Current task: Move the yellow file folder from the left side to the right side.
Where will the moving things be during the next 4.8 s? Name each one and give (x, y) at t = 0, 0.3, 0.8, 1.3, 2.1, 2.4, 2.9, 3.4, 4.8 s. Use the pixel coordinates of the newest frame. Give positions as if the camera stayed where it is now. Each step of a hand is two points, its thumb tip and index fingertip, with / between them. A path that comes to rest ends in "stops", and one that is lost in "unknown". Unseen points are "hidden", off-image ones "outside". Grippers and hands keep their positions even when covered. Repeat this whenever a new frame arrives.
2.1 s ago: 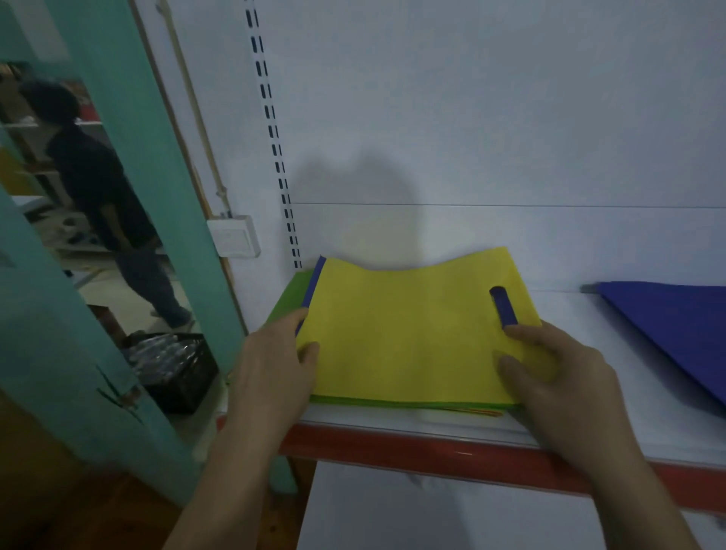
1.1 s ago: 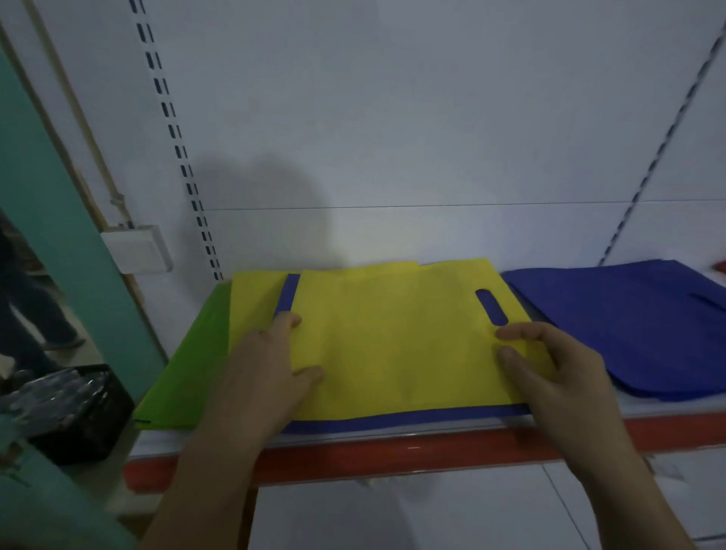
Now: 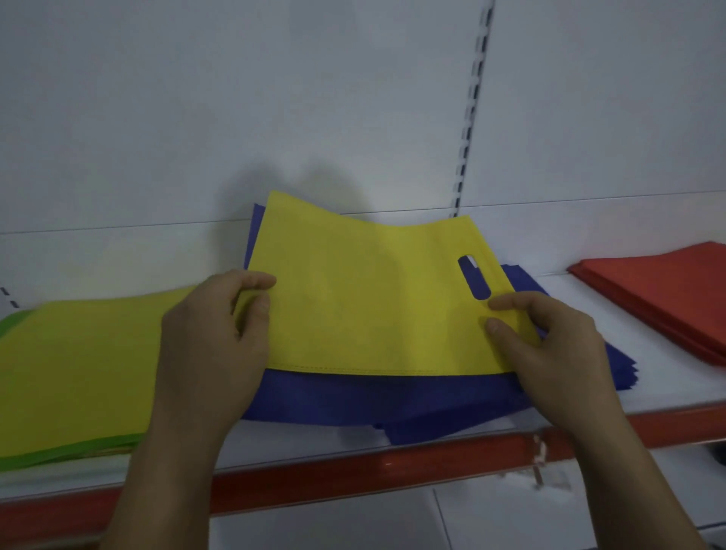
yellow bag with cut-out handle: (380, 297) (452, 306) (467, 306) (635, 309) outside outside outside outside hidden
blue bag with cut-out handle: (374, 397) (436, 392) (409, 325) stops
left hand: (261, 296)/(271, 278) (363, 322)/(354, 280) (365, 320)/(362, 317) (516, 296)/(540, 281) outside outside outside outside unknown
right hand: (489, 322)/(489, 308) (553, 321)/(546, 301) (568, 320)/(562, 302) outside outside outside outside outside outside

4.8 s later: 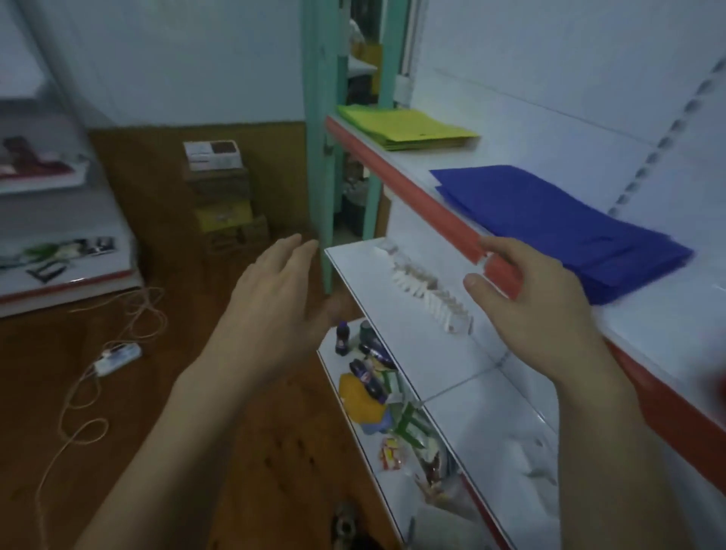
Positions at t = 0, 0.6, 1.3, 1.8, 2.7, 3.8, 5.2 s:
yellow bag with cut-out handle: (406, 125) (406, 125) (406, 125) (399, 127) (405, 131) (420, 116) outside
green bag with cut-out handle: hidden (368, 132) (368, 132) (368, 132) (391, 185) (405, 183) outside
left hand: (342, 295)/(314, 234) (292, 160)/(280, 128) (367, 113)/(378, 118) (363, 110)/(379, 105) (373, 111)/(381, 96) (393, 96)/(402, 77) outside
right hand: (469, 274)/(478, 237) (348, 142)/(357, 123) (405, 126)/(427, 124) (409, 133)/(414, 126) (412, 143)/(424, 131) (437, 140)/(445, 128) unknown

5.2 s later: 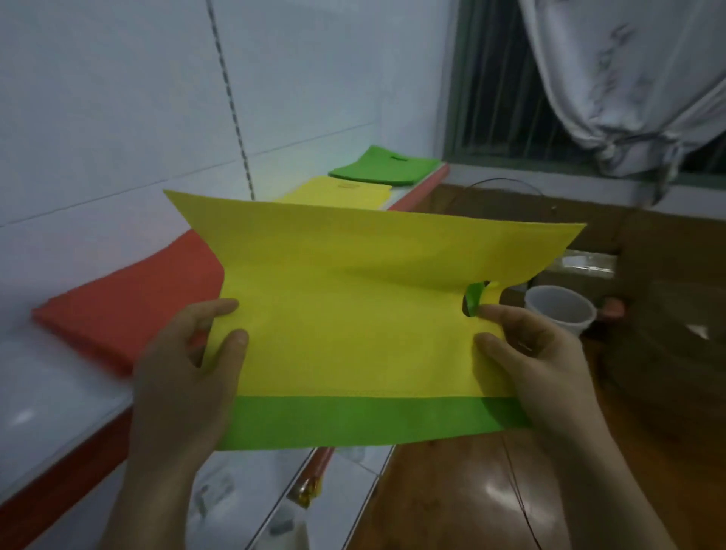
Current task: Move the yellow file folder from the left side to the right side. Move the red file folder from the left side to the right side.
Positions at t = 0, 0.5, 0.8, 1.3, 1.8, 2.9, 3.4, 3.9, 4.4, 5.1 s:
yellow bag with cut-out handle: (363, 301) (457, 180) (437, 168) (408, 153) (388, 157) (332, 201) (328, 211) (325, 203) stops
green bag with cut-out handle: (363, 420) (468, 240) (456, 211) (432, 180) (413, 179) (388, 170) stops
left hand: (245, 335)/(240, 306) (396, 199)/(396, 180) (392, 181)/(382, 158) (399, 160)/(394, 157) (389, 159)/(382, 156) (324, 204)/(323, 199) (335, 217)/(314, 216) (310, 258)/(290, 249) (209, 523)/(139, 549) unknown
right hand: (482, 335)/(480, 311) (535, 210)/(535, 195) (502, 179)/(505, 164) (449, 142)/(449, 133) (421, 141)/(418, 133) (369, 171)/(365, 165) (370, 187)/(363, 176) (326, 219)/(314, 211) (233, 344)/(213, 336) unknown

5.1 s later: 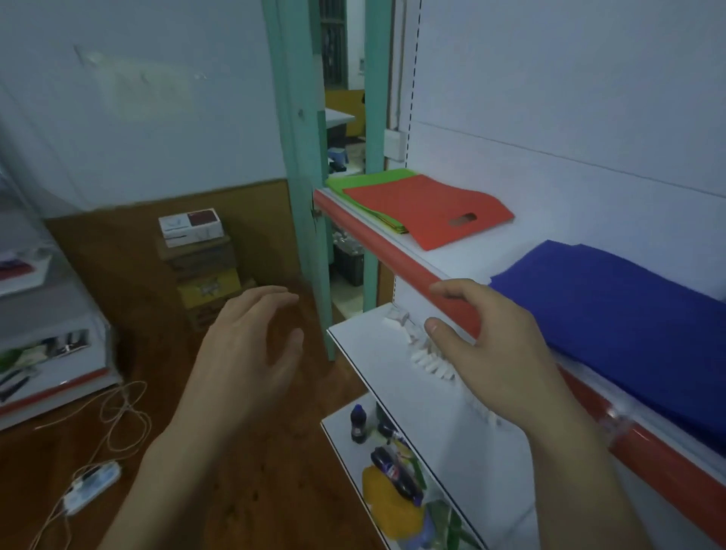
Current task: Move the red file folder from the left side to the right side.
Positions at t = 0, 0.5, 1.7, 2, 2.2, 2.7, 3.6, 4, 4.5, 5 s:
red bag with cut-out handle: (431, 208) (431, 208) (414, 210) (412, 206) (406, 210) (425, 201) outside hidden hidden hidden
green bag with cut-out handle: (365, 180) (365, 180) (396, 162) (395, 157) (440, 171) (367, 209) outside outside hidden hidden
left hand: (300, 335)/(297, 299) (311, 216)/(315, 201) (362, 190)/(375, 173) (365, 181)/(370, 160) (367, 181)/(373, 161) (381, 168)/(385, 157) (623, 360)/(663, 318) outside unknown
right hand: (429, 319)/(430, 286) (384, 222)/(388, 205) (417, 198)/(437, 190) (419, 188)/(450, 182) (407, 204)/(439, 189) (445, 197)/(449, 187) unknown

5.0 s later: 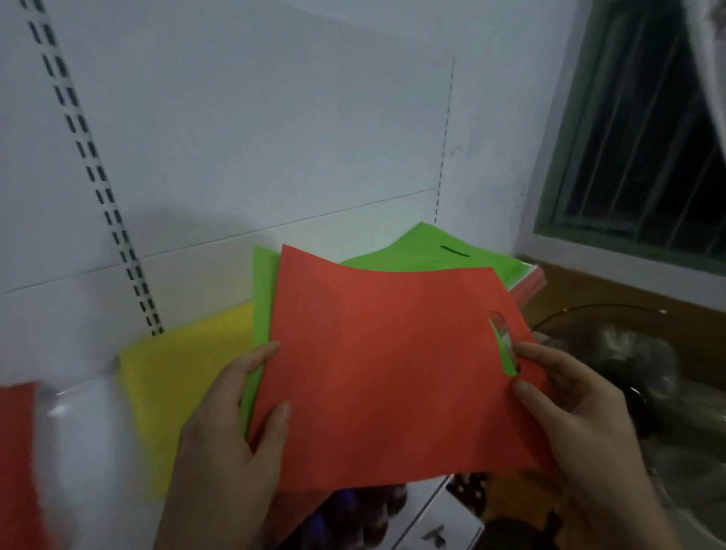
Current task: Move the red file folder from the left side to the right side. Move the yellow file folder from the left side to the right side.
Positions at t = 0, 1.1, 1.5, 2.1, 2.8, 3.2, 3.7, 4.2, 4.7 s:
red bag with cut-out handle: (391, 374) (426, 269) (338, 302) outside outside stops
green bag with cut-out handle: (263, 301) (447, 263) stops
left hand: (289, 412)/(285, 349) (399, 273)/(391, 252) (278, 337)/(284, 312) unknown
right hand: (513, 385)/(511, 352) (490, 246)/(483, 233) (418, 266)/(417, 252) (126, 442)/(146, 425) outside unknown

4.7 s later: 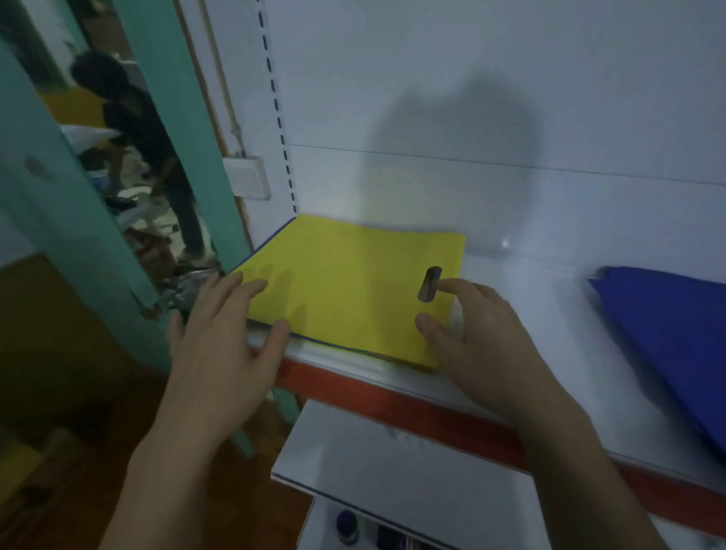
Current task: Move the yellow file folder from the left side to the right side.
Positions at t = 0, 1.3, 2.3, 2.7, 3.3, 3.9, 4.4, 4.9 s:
yellow bag with cut-out handle: (352, 284) (392, 290) outside outside outside hidden hidden outside
blue bag with cut-out handle: (270, 239) (350, 345) outside outside outside hidden hidden hidden
left hand: (286, 319)/(268, 286) (306, 286)/(308, 264) (685, 321)/(695, 326) outside outside unknown
right hand: (421, 316)/(429, 289) (456, 317)/(462, 296) outside outside unknown

